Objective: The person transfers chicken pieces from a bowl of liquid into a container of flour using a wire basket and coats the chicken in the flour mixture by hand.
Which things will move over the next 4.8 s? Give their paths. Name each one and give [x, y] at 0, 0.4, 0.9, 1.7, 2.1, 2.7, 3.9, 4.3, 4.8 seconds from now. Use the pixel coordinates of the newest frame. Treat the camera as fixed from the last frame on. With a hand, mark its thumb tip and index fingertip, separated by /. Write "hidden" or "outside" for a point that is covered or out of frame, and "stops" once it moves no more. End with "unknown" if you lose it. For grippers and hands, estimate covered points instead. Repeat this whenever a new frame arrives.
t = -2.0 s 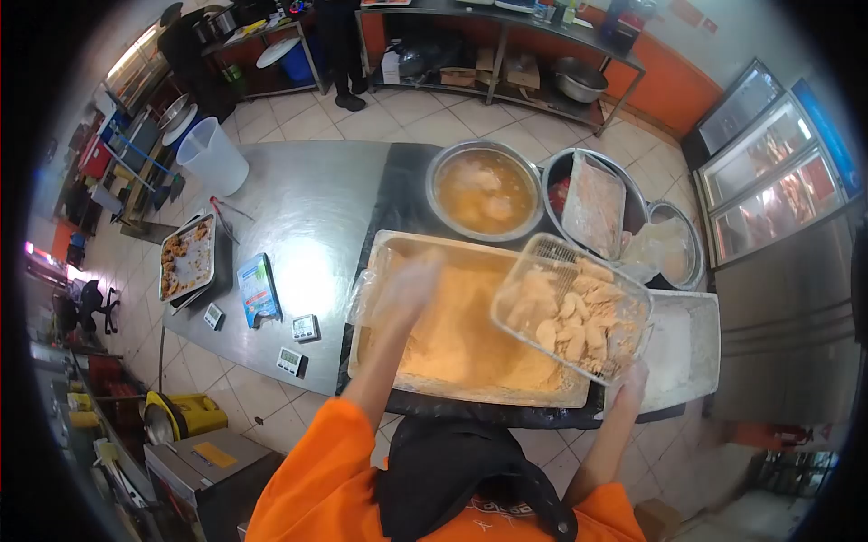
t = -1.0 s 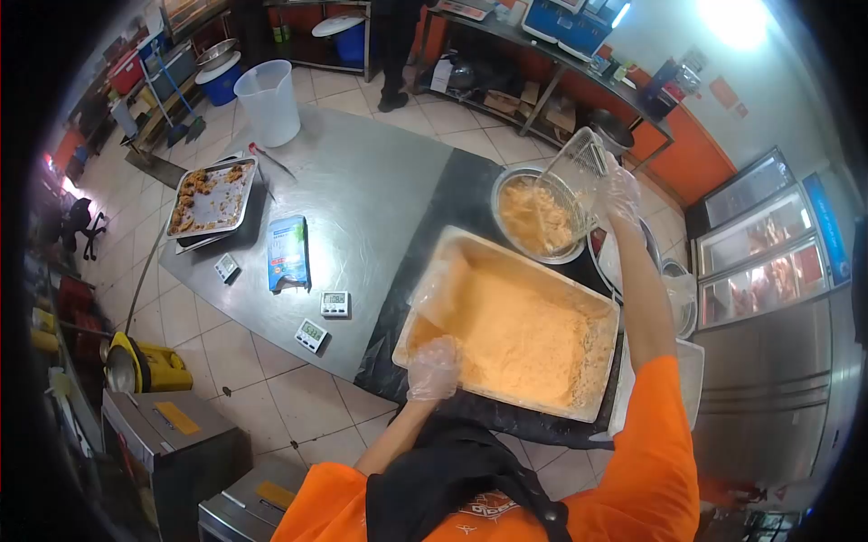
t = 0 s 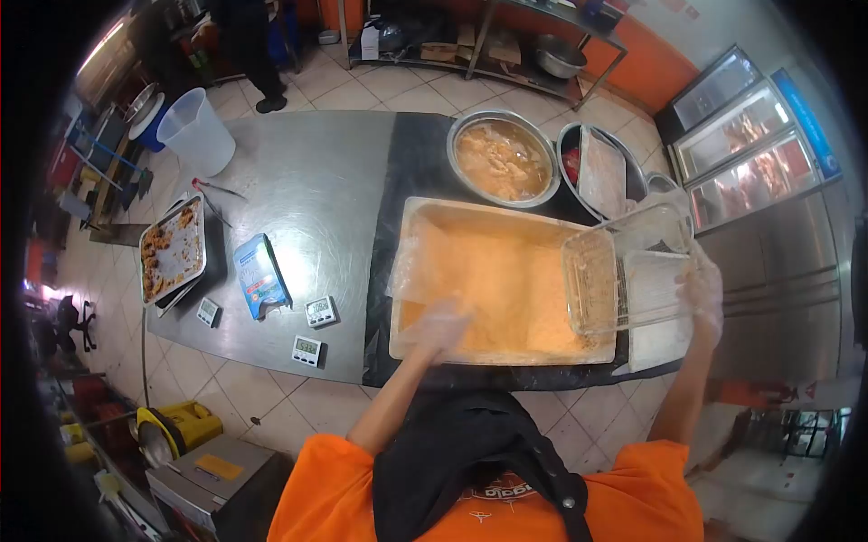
rectangular wire basket: [627, 271] [615, 284] stops
left hand: [471, 310]/[459, 308] [513, 289]/[510, 278] [432, 351]/[425, 352] [447, 289]/[441, 289] [431, 286]/[422, 284] [441, 334]/[430, 328] [442, 328]/[435, 340] stops
right hand: [687, 267]/[686, 239] [660, 295]/[678, 275] [504, 334]/[502, 337] [481, 268]/[475, 259] [461, 240]/[454, 239] [491, 307]/[490, 308] [525, 144]/[528, 140] [546, 157]/[548, 156] [550, 156]/[552, 154]

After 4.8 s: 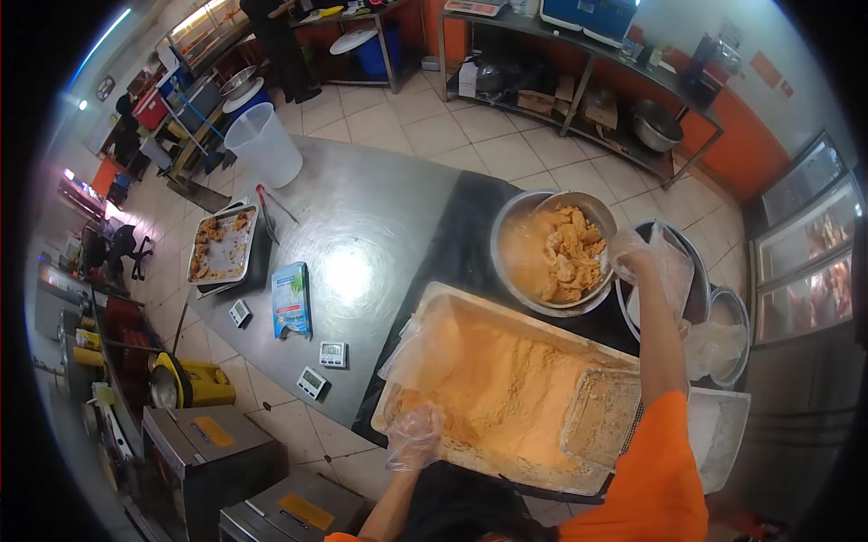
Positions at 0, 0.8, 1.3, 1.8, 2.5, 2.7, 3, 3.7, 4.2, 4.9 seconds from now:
round metal colander: [559, 249] [580, 256] [568, 240] [566, 247] [671, 139] [571, 257] [615, 218] [558, 260] [653, 170] [587, 331]
batch of chicken pieces: [570, 252] [573, 250] [567, 237] [567, 239] [674, 148] [575, 253] [621, 218] [570, 255] [657, 166] [599, 323]
left hand: [436, 410]/[428, 419] [435, 415]/[432, 413] [438, 417]/[436, 416] [446, 414]/[443, 414] stops
right hand: [613, 254]/[616, 252] [590, 297]/[586, 286] [588, 295]/[581, 285] [578, 275]/[592, 273] [719, 218]/[716, 204] [591, 281]/[591, 278] [666, 238]/[660, 231] [613, 287]/[613, 287] [683, 251]/[677, 253] [644, 296]/[644, 262]

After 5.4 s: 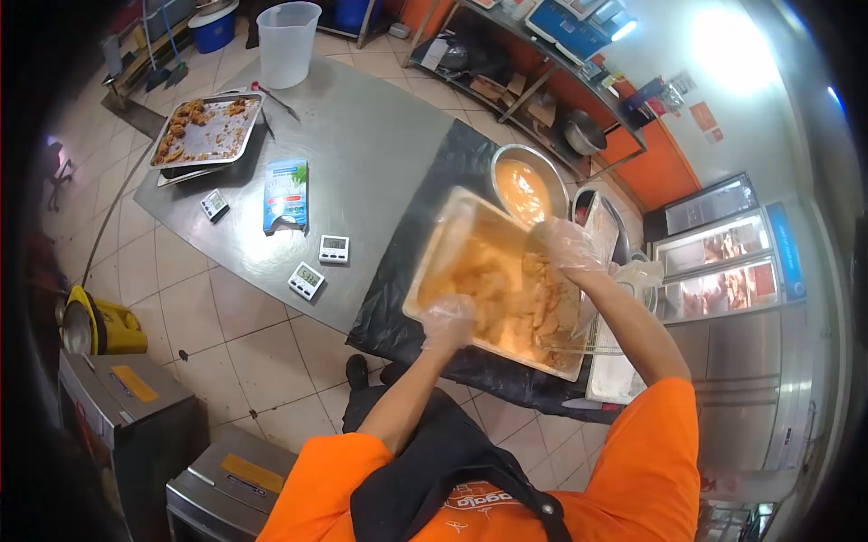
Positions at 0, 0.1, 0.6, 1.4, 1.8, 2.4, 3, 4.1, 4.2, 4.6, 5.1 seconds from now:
round metal colander: [556, 287] [555, 290] [559, 304] [531, 198] [521, 191] stops
batch of chicken pieces: [526, 295] [520, 293] [492, 292] [489, 308] [500, 302] [488, 310] [496, 302] [489, 301] [492, 299] [487, 304] [494, 300]
left hand: [461, 310]/[460, 309] [462, 313]/[461, 310] [457, 312]/[458, 311] [456, 297]/[449, 300] [489, 257]/[479, 252] [487, 271]/[471, 265] [473, 265]/[463, 278] [496, 288]/[478, 298] [492, 290]/[477, 295] [478, 292]/[467, 306] [487, 284]/[472, 273]
right hand: [552, 241]/[552, 237] [549, 245]/[549, 242] [559, 267]/[561, 260] [559, 228]/[562, 221] [570, 267]/[567, 264] [488, 269]/[481, 274] [512, 276]/[503, 278] [496, 302]/[489, 293] [504, 311]/[497, 300] [510, 306]/[497, 311] [523, 299]/[512, 300]

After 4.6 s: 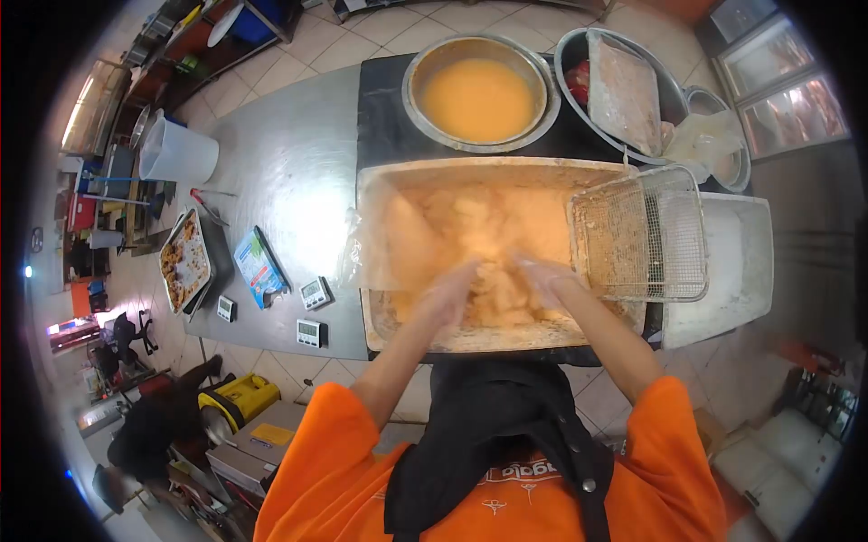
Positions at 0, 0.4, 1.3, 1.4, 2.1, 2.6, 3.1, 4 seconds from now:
batch of chicken pieces: [491, 268] [494, 263] [502, 278] [503, 273] [497, 270] [500, 251] [486, 243] [505, 253]
left hand: [472, 261]/[478, 271] [468, 255]/[456, 241] [486, 252]/[485, 265] [496, 242]/[488, 249] [493, 265]/[488, 277] [456, 215]/[449, 207] [454, 201]/[455, 218] [462, 208]/[449, 208]
right hand: [520, 260]/[517, 263] [540, 240]/[532, 240] [496, 256]/[496, 249] [494, 246]/[495, 236] [512, 260]/[502, 257] [554, 203]/[550, 201] [511, 212]/[497, 212] [549, 200]/[545, 194]

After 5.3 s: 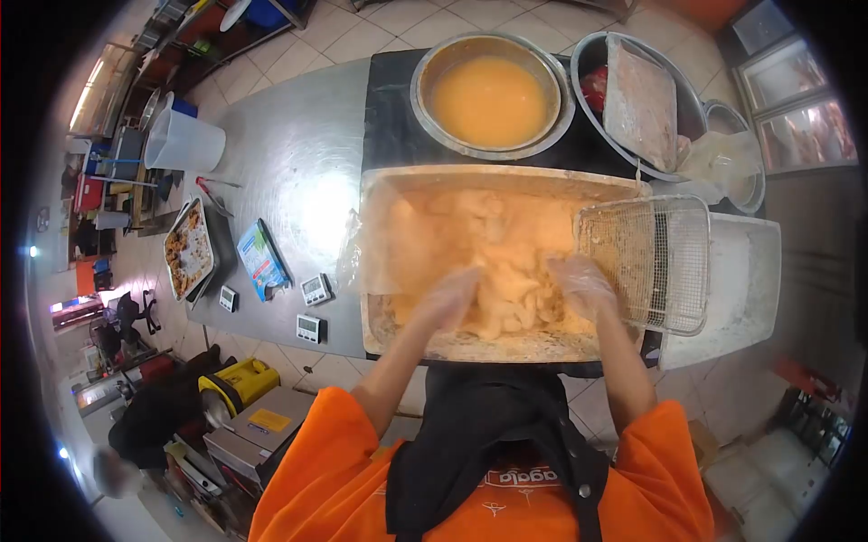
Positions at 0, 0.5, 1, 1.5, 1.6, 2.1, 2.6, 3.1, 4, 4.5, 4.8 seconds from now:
batch of chicken pieces: [510, 278] [510, 272] [508, 271] [503, 271] [501, 268] [502, 264] [500, 264] [492, 280] stops
left hand: [478, 287]/[478, 272] [484, 273]/[476, 274] [497, 280]/[502, 274] [467, 292]/[468, 285] [458, 285]/[456, 276] [461, 222]/[467, 210] [466, 245]/[462, 240] [478, 263]/[474, 255] [460, 249]/[464, 259] [447, 274]/[443, 277] [481, 264]/[484, 262]
right hand: [548, 272]/[556, 280] [554, 289]/[551, 282] [526, 272]/[528, 278] [551, 310]/[560, 306] [557, 295]/[566, 296] [547, 203]/[544, 209] [534, 238]/[527, 232] [503, 264]/[503, 262] [526, 234]/[522, 237] [540, 273]/[547, 260] [512, 264]/[508, 261]

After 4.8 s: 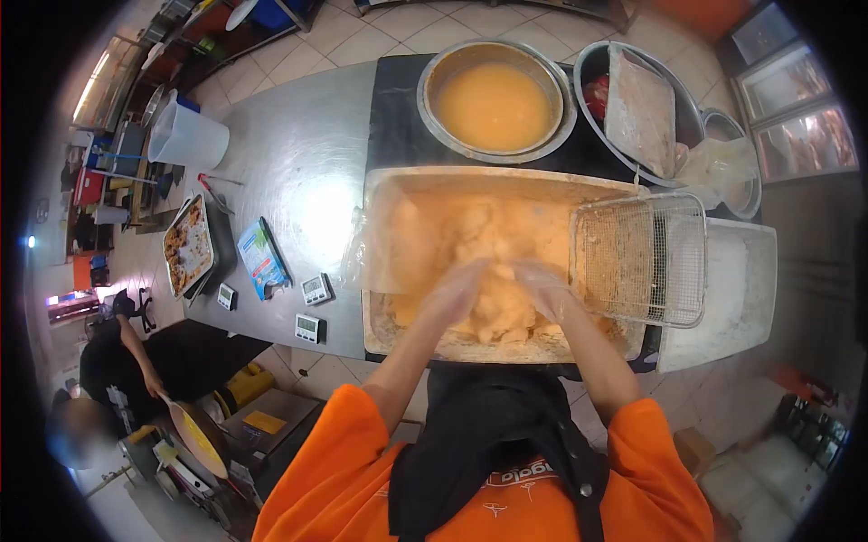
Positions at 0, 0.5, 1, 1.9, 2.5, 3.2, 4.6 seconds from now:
batch of chicken pieces: [499, 282] [501, 284] [502, 272] [503, 260] [492, 257] stops
left hand: [483, 265]/[485, 264] [461, 298]/[452, 301] [490, 279]/[489, 281] [482, 243]/[473, 230] [525, 286]/[525, 242] [466, 205]/[475, 171] [528, 240]/[518, 196]
right hand: [513, 267]/[508, 264] [543, 299]/[548, 303] [516, 267]/[514, 273] [552, 255]/[550, 246] [589, 277]/[586, 271] [493, 298]/[493, 302] [517, 266]/[502, 268]

